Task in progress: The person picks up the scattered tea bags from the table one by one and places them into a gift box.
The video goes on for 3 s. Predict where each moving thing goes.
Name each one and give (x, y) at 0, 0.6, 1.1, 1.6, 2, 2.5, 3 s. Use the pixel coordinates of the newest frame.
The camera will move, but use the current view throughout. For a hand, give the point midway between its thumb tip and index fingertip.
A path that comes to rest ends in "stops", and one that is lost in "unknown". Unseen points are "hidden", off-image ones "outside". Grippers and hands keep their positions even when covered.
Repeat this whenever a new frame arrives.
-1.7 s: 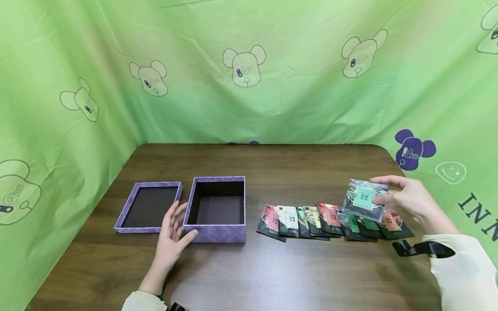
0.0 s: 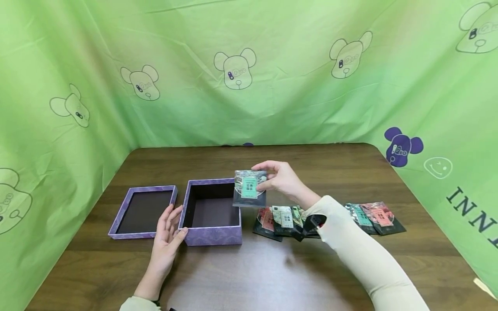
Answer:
tea bag with green label: (250, 188) (215, 197) (208, 206) (210, 212) (216, 215) stops
right hand: (268, 180) (231, 188) (222, 195) (226, 197) (229, 192) (231, 186) (249, 182)

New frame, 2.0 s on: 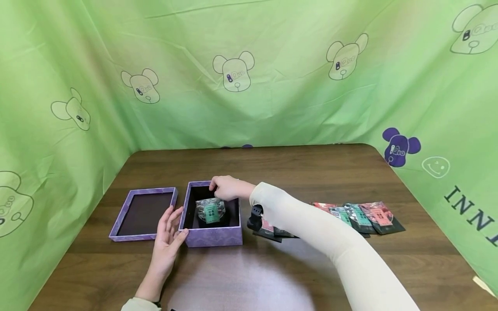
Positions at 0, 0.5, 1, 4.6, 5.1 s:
right hand: (228, 193) (231, 187) (249, 183) unknown

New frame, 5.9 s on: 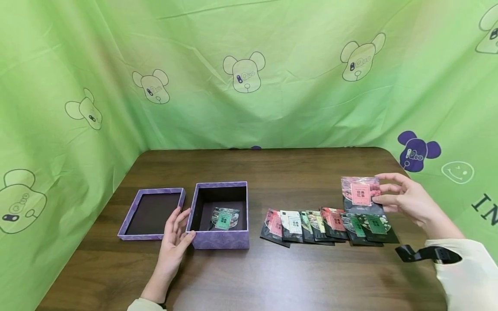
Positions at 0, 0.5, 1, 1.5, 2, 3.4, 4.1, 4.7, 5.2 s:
tea bag with pink label: (362, 195) (329, 186) (301, 184) (269, 184) (242, 188) (219, 213) (216, 220) stops
right hand: (389, 189) (356, 179) (325, 176) (294, 176) (266, 179) (235, 197) (240, 190) (268, 187) (294, 191)

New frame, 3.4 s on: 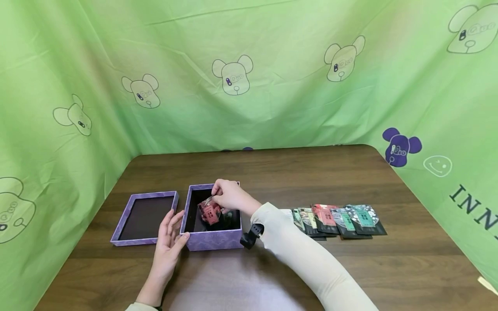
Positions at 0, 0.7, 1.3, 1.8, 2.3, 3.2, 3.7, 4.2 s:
right hand: (228, 198) (232, 190) (259, 187) (285, 189) (310, 187) (362, 190) (388, 194) unknown

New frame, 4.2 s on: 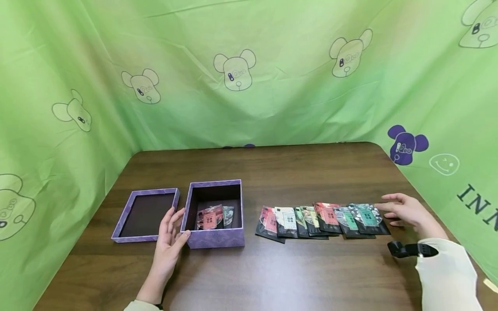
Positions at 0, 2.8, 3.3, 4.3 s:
patterned tea bag with teal label: (369, 219) (377, 215) (370, 210) (346, 200)

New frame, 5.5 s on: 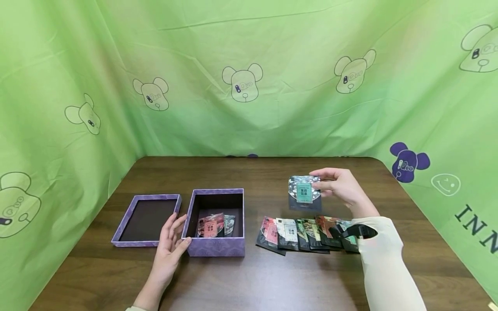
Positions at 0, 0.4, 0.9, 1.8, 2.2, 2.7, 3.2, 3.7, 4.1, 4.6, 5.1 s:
patterned tea bag with teal label: (305, 194) (285, 188) (263, 184) (217, 206) (209, 219) (208, 223) stops
right hand: (323, 180) (305, 176) (283, 171) (235, 194) (224, 209) (224, 212) (230, 204) (246, 193) (268, 194) (305, 198) (346, 202)

